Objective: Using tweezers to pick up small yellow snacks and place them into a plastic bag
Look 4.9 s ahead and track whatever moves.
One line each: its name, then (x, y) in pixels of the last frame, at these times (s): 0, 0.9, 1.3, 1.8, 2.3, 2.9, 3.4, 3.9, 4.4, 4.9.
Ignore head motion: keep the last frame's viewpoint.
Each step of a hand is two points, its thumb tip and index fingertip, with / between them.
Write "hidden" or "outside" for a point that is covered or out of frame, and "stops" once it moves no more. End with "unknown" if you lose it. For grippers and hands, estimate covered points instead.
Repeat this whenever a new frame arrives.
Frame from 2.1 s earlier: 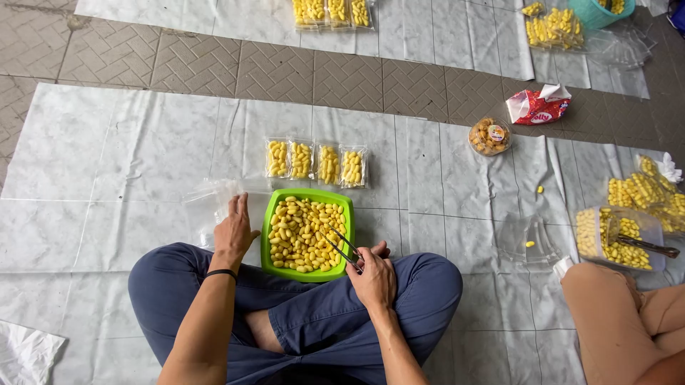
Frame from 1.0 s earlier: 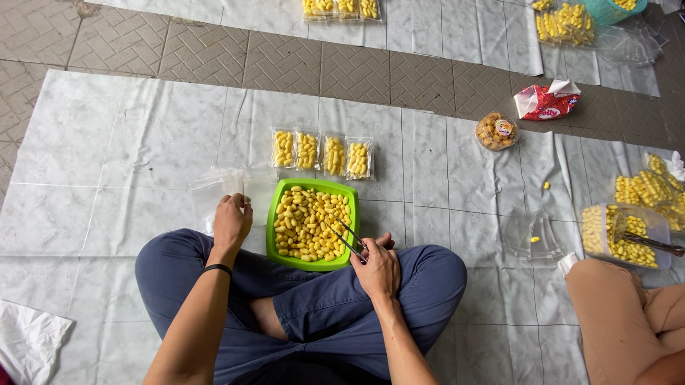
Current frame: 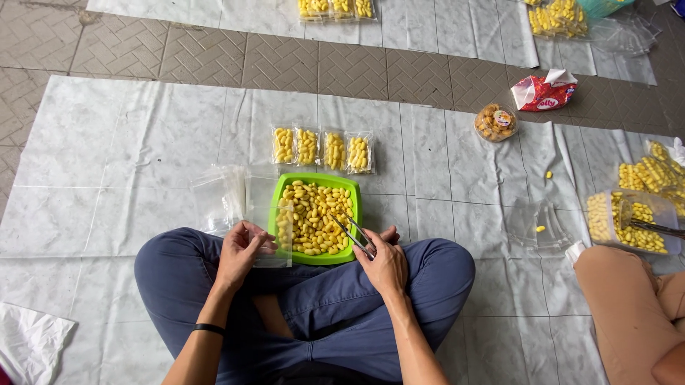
metal tweezers (small tongs): (355, 236) (337, 227) (340, 240) (351, 230) (349, 236) (336, 248) (327, 254) (331, 251) (343, 240) (334, 240)
small clear plastic bag: (268, 227) (307, 270) (309, 276) (319, 276) (319, 278) (315, 279) (319, 284) (320, 272) (312, 284) (310, 283)
left hand: (268, 231)/(266, 234) (321, 252)/(323, 257) (319, 261)/(319, 262) (331, 264)/(335, 269) (328, 275)/(323, 281) (327, 279)/(318, 280) (332, 270)/(335, 282) (329, 259)/(324, 265) (323, 255)/(333, 262) (314, 245)/(337, 267)
right hand: (353, 247)/(363, 232) (333, 247)/(342, 237) (330, 261)/(343, 251) (340, 251)/(354, 243) (340, 255)/(353, 248) (331, 263)/(342, 253) (335, 271)/(339, 257) (331, 266)/(341, 255) (336, 259)/(345, 252) (332, 264)/(337, 252)

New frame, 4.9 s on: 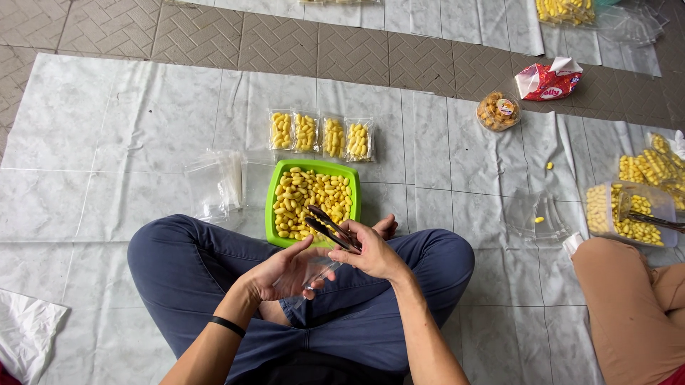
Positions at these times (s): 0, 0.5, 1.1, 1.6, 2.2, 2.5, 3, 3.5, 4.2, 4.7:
metal tweezers (small tongs): (333, 229) (338, 226) (360, 205) (351, 217) (359, 206) (354, 207) (348, 201) (352, 210) (349, 211) (335, 242)
small clear plastic bag: (308, 273) (309, 265) (309, 234) (296, 232) (263, 221) (267, 221) (271, 221) (270, 220) (266, 218) (304, 215)
small yellow snack: hidden hidden hidden hidden hidden hidden hidden hidden (328, 196) (311, 229)
left hand: (312, 234)/(336, 257) (316, 225)/(335, 255) (323, 269)/(303, 208) (316, 251)/(306, 215) (277, 230)/(275, 212) (280, 230)/(279, 218) (284, 232)/(281, 218) (283, 231)/(281, 216) (279, 225)/(277, 213) (316, 231)/(313, 205)
right hand: (331, 253)/(335, 241) (330, 249)/(339, 237) (338, 233)/(350, 224) (326, 242)/(339, 235) (347, 223)/(358, 213) (353, 219)/(358, 201) (355, 214)/(359, 205) (357, 223)/(360, 212) (353, 223)/(354, 212) (341, 254)/(336, 235)

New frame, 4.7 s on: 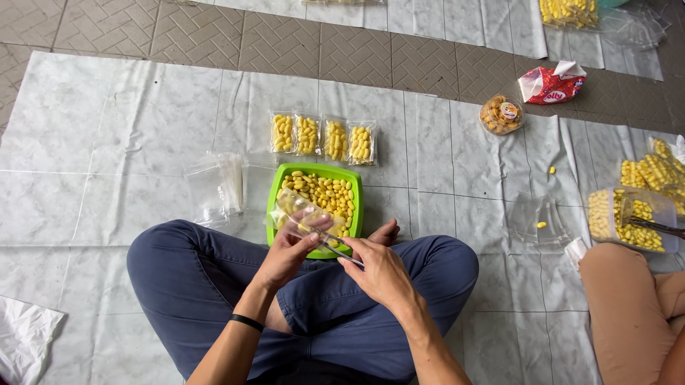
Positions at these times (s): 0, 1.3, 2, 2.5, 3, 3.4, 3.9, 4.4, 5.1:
metal tweezers (small tongs): (339, 248) (340, 248) (349, 254) (354, 253) (371, 234) (364, 230) (358, 237) (349, 236) (332, 219)
small clear plastic bag: (307, 219) (318, 228) (318, 228) (319, 228) (276, 216) (272, 222) (276, 220) stops
small yellow snack: (315, 234) (309, 234) (306, 229) (296, 225) (251, 215) (253, 217) (255, 221) (256, 217) (257, 213)
left hand: (320, 236)/(316, 209) (318, 234)/(337, 220) (316, 234)/(335, 216) (311, 223)/(318, 224) (263, 208)/(270, 204) (255, 222)/(263, 221) (257, 220)/(268, 211) (256, 216)/(268, 205) (267, 223)/(268, 207)
right hand: (345, 261)/(340, 240) (349, 268)/(355, 252) (357, 274)/(365, 257) (358, 273)/(366, 253) (373, 251)/(382, 233) (369, 245)/(374, 231) (362, 252)/(363, 237) (354, 250)/(356, 234) (343, 231)/(343, 218)

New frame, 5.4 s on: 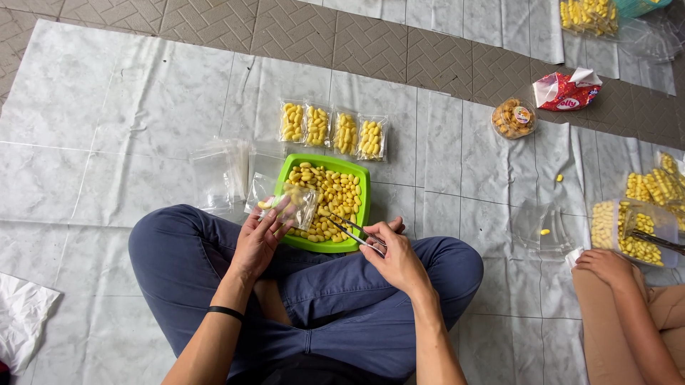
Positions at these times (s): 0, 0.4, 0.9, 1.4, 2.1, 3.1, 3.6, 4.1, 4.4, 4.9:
metal tweezers (small tongs): (358, 235) (351, 240) (329, 241) (320, 238) (323, 240) (347, 195) (343, 195) (365, 220) (360, 240) (362, 245)
small clear plastic bag: (284, 203) (285, 207) (301, 216) (300, 221) (297, 223) (292, 217) (290, 218) (290, 205) (294, 206) (298, 214)
small yellow snack: (263, 204) (266, 208) (281, 215) (279, 216) (276, 214) (272, 209) (272, 210) (271, 207) (276, 207) (276, 209)
small yellow snack: hidden hidden hidden hidden hidden hidden hidden (333, 207) (327, 221) (331, 223)
left hand: (275, 212)/(275, 196) (277, 214)/(276, 204) (289, 223)/(290, 216) (279, 213)/(288, 214) (281, 215)/(289, 212) (272, 214)/(279, 213) (272, 217)/(287, 207) (276, 212)/(284, 197) (281, 214)/(290, 199) (299, 220)/(292, 207)
right hand: (364, 249)/(361, 233) (356, 257)/(355, 239) (334, 254)/(335, 238) (325, 253)/(328, 236) (330, 255)/(325, 236) (363, 209)/(357, 194) (358, 203)/(348, 190) (376, 236)/(371, 218) (363, 257)/(363, 236) (366, 260)/(365, 245)

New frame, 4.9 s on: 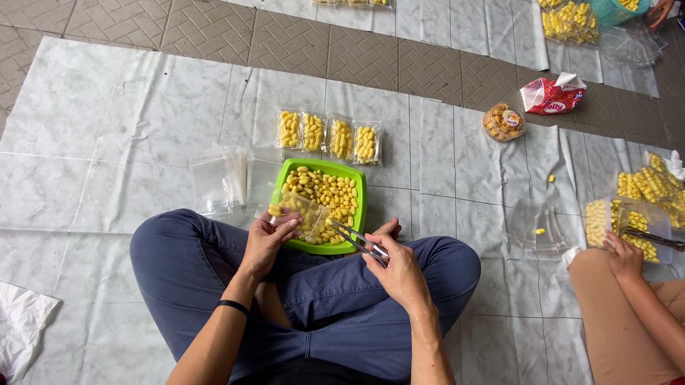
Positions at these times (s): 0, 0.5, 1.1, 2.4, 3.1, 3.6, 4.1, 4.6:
metal tweezers (small tongs): (360, 242) (356, 247) (351, 251) (359, 254) (355, 256) (343, 254) (332, 253) (326, 250)
small yellow snack: (329, 221) (323, 228) (321, 234) (331, 237) (329, 237) hidden hidden hidden
left hand: (298, 221)/(291, 209) (296, 219)/(288, 214) (297, 218)/(290, 215) (301, 213)/(286, 211) (309, 227)/(291, 212) (314, 230)/(303, 221) (310, 228)/(306, 221) (315, 232)/(311, 236)
right hand: (364, 257)/(363, 242) (361, 263)/(360, 248) (357, 266)/(354, 250) (362, 270)/(360, 253) (359, 271)/(358, 254) (347, 270)/(348, 254) (332, 265)/(336, 251) (325, 262)/(330, 246)

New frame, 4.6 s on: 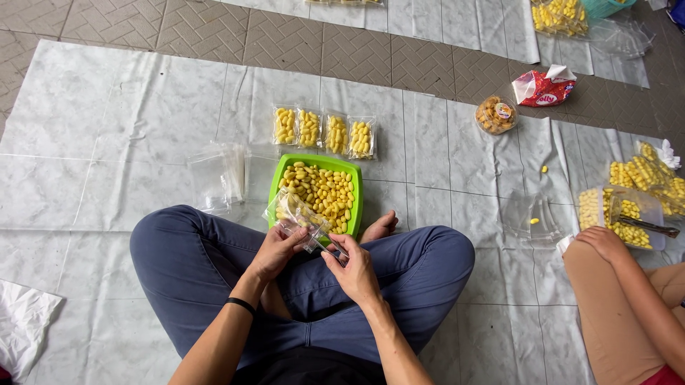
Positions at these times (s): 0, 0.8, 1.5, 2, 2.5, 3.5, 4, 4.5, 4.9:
metal tweezers (small tongs): (324, 242) (324, 246) (325, 249) (332, 252) (327, 251) (332, 244) (329, 242) (331, 246) (343, 241)
small clear plastic bag: (298, 218) (302, 219) (307, 228) (308, 226) (309, 226) (312, 224) (313, 226) (311, 227) (300, 219)
small yellow snack: (281, 213) (283, 214) (288, 219) (289, 220) (288, 219) (296, 226) (297, 225) (294, 222) (281, 214)
left hand: (313, 223)/(309, 228) (295, 211)/(302, 219) (294, 216)/(298, 219) (293, 215)/(302, 218) (293, 216)/(303, 219) (294, 214)/(303, 223) (297, 216)/(306, 224) (298, 215)/(306, 217) (286, 208)/(297, 206)
right hand: (323, 253)/(328, 238) (325, 258)/(331, 241) (325, 258)/(330, 244) (334, 267)/(341, 251) (328, 265)/(336, 249) (338, 258)/(339, 243) (329, 255)/(334, 243) (332, 258)/(334, 246) (346, 255)/(347, 242)

